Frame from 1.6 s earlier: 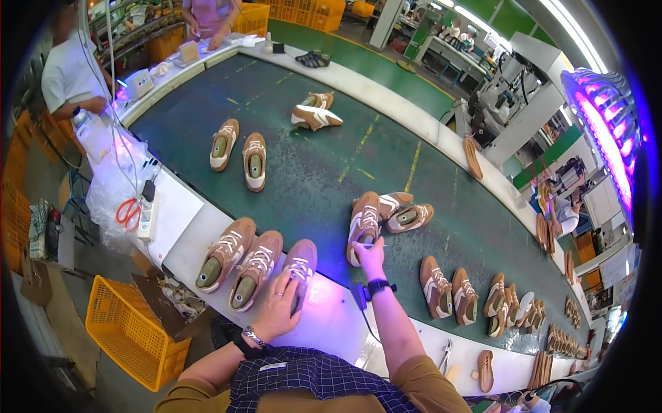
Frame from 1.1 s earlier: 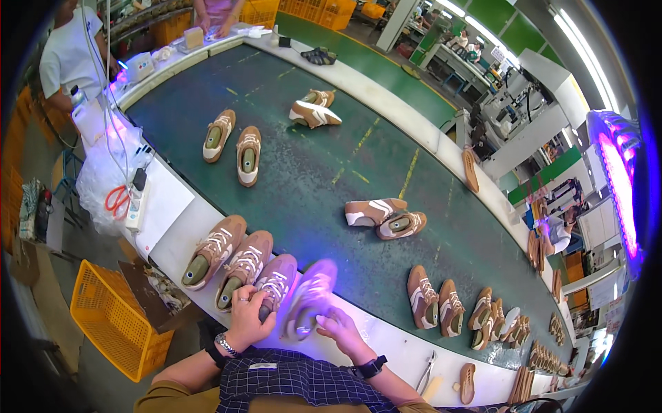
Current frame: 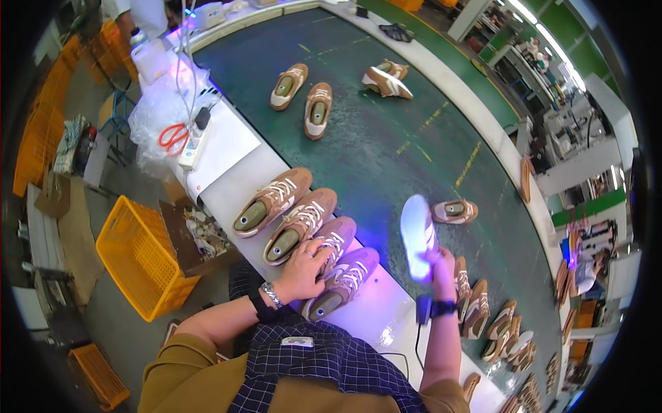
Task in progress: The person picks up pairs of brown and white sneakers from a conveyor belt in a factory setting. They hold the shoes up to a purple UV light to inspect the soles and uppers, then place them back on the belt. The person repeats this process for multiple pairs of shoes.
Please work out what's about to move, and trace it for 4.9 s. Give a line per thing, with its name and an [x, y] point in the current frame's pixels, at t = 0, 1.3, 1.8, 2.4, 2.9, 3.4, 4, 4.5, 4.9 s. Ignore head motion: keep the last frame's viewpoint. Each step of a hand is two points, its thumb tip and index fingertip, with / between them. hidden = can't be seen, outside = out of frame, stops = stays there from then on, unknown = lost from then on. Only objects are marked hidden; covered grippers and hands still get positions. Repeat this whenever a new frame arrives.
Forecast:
brown and white sneaker: [342, 284] [352, 289] [359, 288] [368, 297] [359, 257] [357, 255] [362, 257] [368, 257] [374, 257]
brown and white sneaker: [418, 237] [420, 341] [437, 343] [436, 334] [453, 319] [445, 314] [446, 314] stops
left hand: [324, 276]/[331, 248] [324, 304]/[342, 272] [322, 308]/[351, 261] [353, 294]/[369, 281] [346, 253]/[354, 239] [345, 250]/[350, 241] [349, 252]/[354, 244] [352, 252]/[358, 242] [359, 249]/[365, 243]
right hand: [424, 254]/[430, 244] [388, 334]/[388, 307] [402, 343]/[400, 306] [406, 325]/[394, 303] [431, 310]/[432, 295] [423, 307]/[421, 295] stops

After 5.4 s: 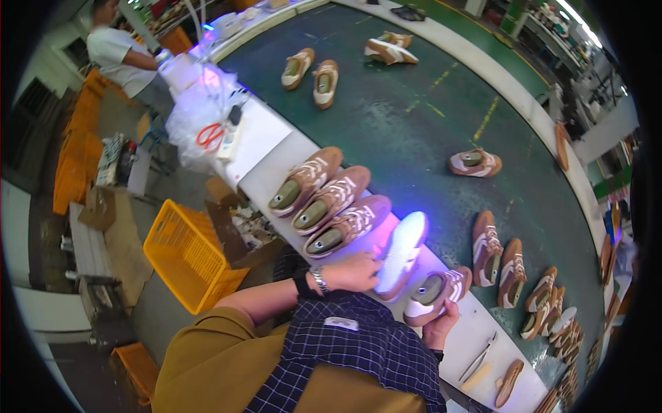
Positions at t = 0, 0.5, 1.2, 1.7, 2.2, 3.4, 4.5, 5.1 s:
brown and white sneaker: [401, 255] [395, 258] [387, 259] stops
left hand: [375, 283]/[377, 271] [365, 303]/[357, 297] [343, 257]/[338, 224] [358, 246]/[361, 232] [179, 371]/outside [271, 206]/[269, 206] [298, 236]/[313, 211] [323, 234]/[332, 218]
right hand: [448, 300]/[446, 285] [442, 300]/[442, 286] [440, 299]/[439, 285] [440, 301]/[440, 286] [437, 301]/[437, 289] [439, 306]/[437, 292] [438, 307]/[438, 294] [439, 314]/[441, 302]

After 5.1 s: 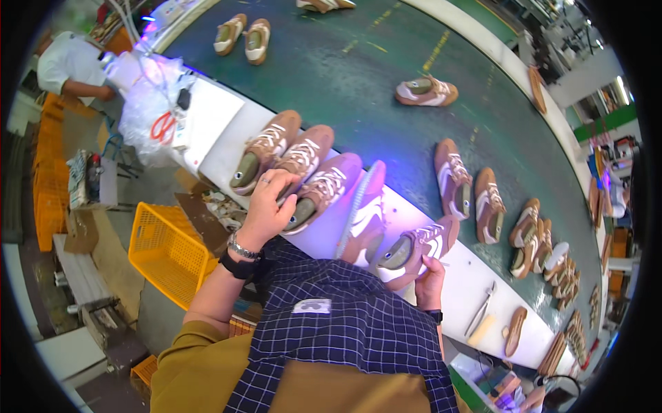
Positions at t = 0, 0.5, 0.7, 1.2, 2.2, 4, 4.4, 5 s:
brown and white sneaker: [363, 215] [370, 214] [367, 212] [367, 225] [359, 245] stops
brown and white sneaker: [417, 252] [441, 281] [438, 281] [436, 284] [444, 276] [437, 274] [444, 249] [444, 246]
brown and white sneaker: [302, 158] [302, 158] [302, 158] [302, 158] [302, 158] [308, 167] [323, 172] [399, 215]
left hand: [290, 197]/[295, 179] [372, 236]/[358, 198] [366, 220]/[367, 204] [355, 213]/[369, 220] [302, 198]/[306, 190] [295, 199]/[283, 167] [291, 210]/[306, 159] [393, 267]/[395, 193]
right hand: [426, 259]/[425, 246] [452, 288]/[449, 275] [448, 288]/[446, 275] [446, 291]/[444, 278] [458, 280]/[454, 263] [447, 282]/[445, 262] [460, 270]/[437, 233] [463, 261]/[444, 227]

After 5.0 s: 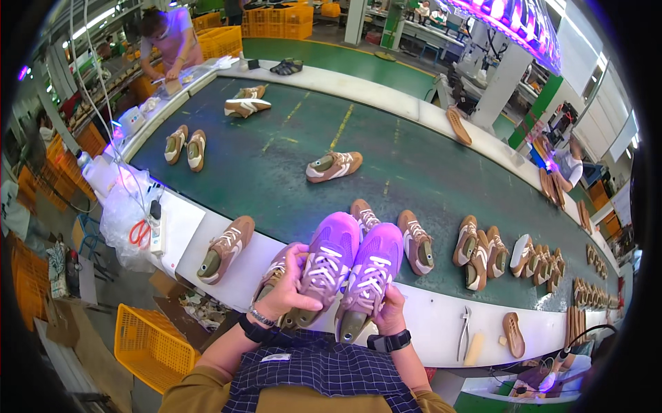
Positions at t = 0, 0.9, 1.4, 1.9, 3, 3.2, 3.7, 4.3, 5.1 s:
brown and white sneaker: [369, 281] [391, 269] [387, 272] [387, 274] [376, 291] [381, 292] [389, 147] [384, 144] [384, 144]
brown and white sneaker: [324, 268] [303, 258] [301, 259] [302, 260] [280, 190] [260, 163] stops
brown and white sneaker: [334, 166] [334, 166] [334, 166] [334, 166] [334, 166] [334, 166] [338, 159] [331, 171] [435, 297]
left hand: [321, 299]/[312, 252] [294, 258]/[302, 245] [295, 258]/[298, 247] [297, 259]/[300, 249] [266, 186]/[288, 183] [272, 168]/[263, 170] [325, 168]/[316, 155] [333, 183]/[325, 184] [383, 246]/[352, 231]
right hand: [388, 285]/[367, 268] [405, 274]/[402, 259] [403, 276]/[395, 266] [401, 279]/[393, 268] [396, 287]/[365, 289] [402, 283]/[372, 289] [406, 163]/[397, 169] [386, 236]/[379, 237] [446, 308]/[427, 297]

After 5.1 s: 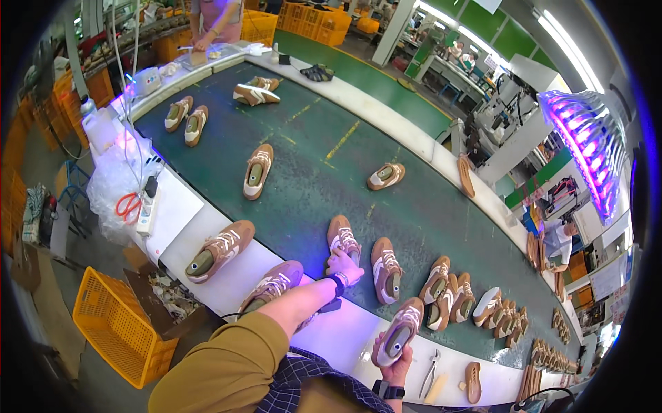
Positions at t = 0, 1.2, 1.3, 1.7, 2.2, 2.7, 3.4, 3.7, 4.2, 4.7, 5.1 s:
brown and white sneaker: [399, 331] [381, 322] [383, 323] [383, 323] [379, 319] [412, 309] [407, 311] [409, 312] [407, 316] [402, 324] [435, 212]
brown and white sneaker: [342, 244] [346, 301] [348, 302] [350, 304] [341, 311] [320, 275] [317, 282] [316, 283] [320, 284] [299, 206] [288, 203]
left hand: [361, 272]/[334, 251] [318, 342]/[321, 289] [320, 344]/[323, 288] [324, 348]/[321, 287] [320, 318]/[332, 298] [306, 276]/[312, 265] [309, 282]/[309, 272] [309, 282]/[312, 274] [308, 284]/[312, 272] [286, 227]/[284, 221] [298, 288]/[298, 276]
right hand: [408, 345]/[392, 330] [384, 333]/[358, 320] [384, 334]/[357, 320] [383, 335]/[355, 319] [381, 326]/[360, 312] [407, 310]/[399, 296] [396, 311]/[387, 299] [394, 312]/[385, 301] [392, 320]/[383, 308] [401, 332]/[376, 319] [421, 226]/[416, 230]

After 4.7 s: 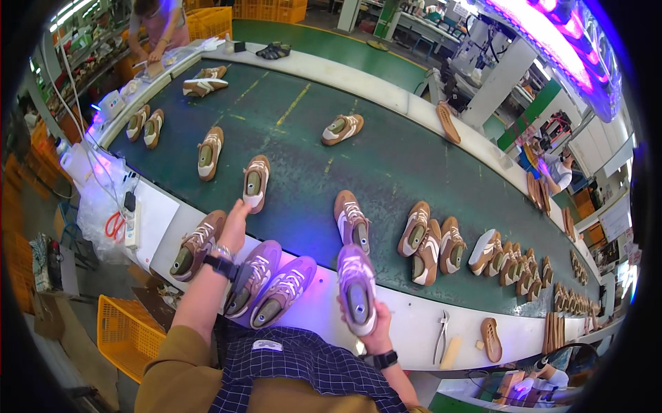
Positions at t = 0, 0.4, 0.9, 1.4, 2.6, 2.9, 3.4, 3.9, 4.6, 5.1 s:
brown and white sneaker: [357, 289] [389, 158] [365, 152] stops
brown and white sneaker: [255, 183] [240, 183] stops
brown and white sneaker: [352, 220] [352, 220] [358, 234] [286, 306] [260, 300] [263, 300] [291, 299] [283, 304] [294, 296] [278, 255]
brown and white sneaker: [414, 228] [414, 228] [414, 228] [412, 224] [370, 228] [368, 238] [343, 273] [337, 270] [338, 291] [376, 258]
left hand: [249, 206]/[250, 200] [267, 263]/[268, 251] [293, 270]/[294, 255] [286, 275]/[302, 270] [269, 267]/[282, 258] [271, 266]/[284, 256] [276, 274]/[300, 261] [272, 279]/[299, 258] [276, 271]/[300, 260] [259, 246]/[269, 233]
right hand: [380, 295]/[354, 283] [391, 178]/[389, 182] [350, 249]/[347, 241] [405, 222]/[415, 221] [371, 238]/[377, 227] [381, 247]/[371, 237] [358, 309]/[351, 270] [341, 308]/[352, 271] [357, 300]/[338, 278] [394, 264]/[385, 254]

